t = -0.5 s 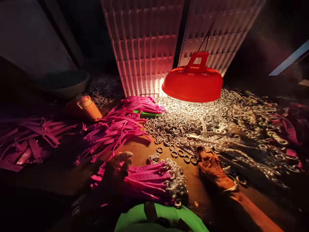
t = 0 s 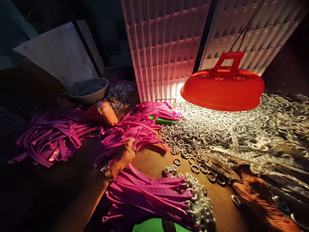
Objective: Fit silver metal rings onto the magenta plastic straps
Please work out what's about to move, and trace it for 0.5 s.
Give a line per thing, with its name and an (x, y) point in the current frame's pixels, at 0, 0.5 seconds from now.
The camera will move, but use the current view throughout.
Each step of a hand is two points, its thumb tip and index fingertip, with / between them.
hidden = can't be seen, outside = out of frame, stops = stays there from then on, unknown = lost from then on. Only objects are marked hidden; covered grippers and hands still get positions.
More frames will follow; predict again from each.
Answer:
left hand: (135, 148)/(136, 141) (160, 152)/(162, 151)

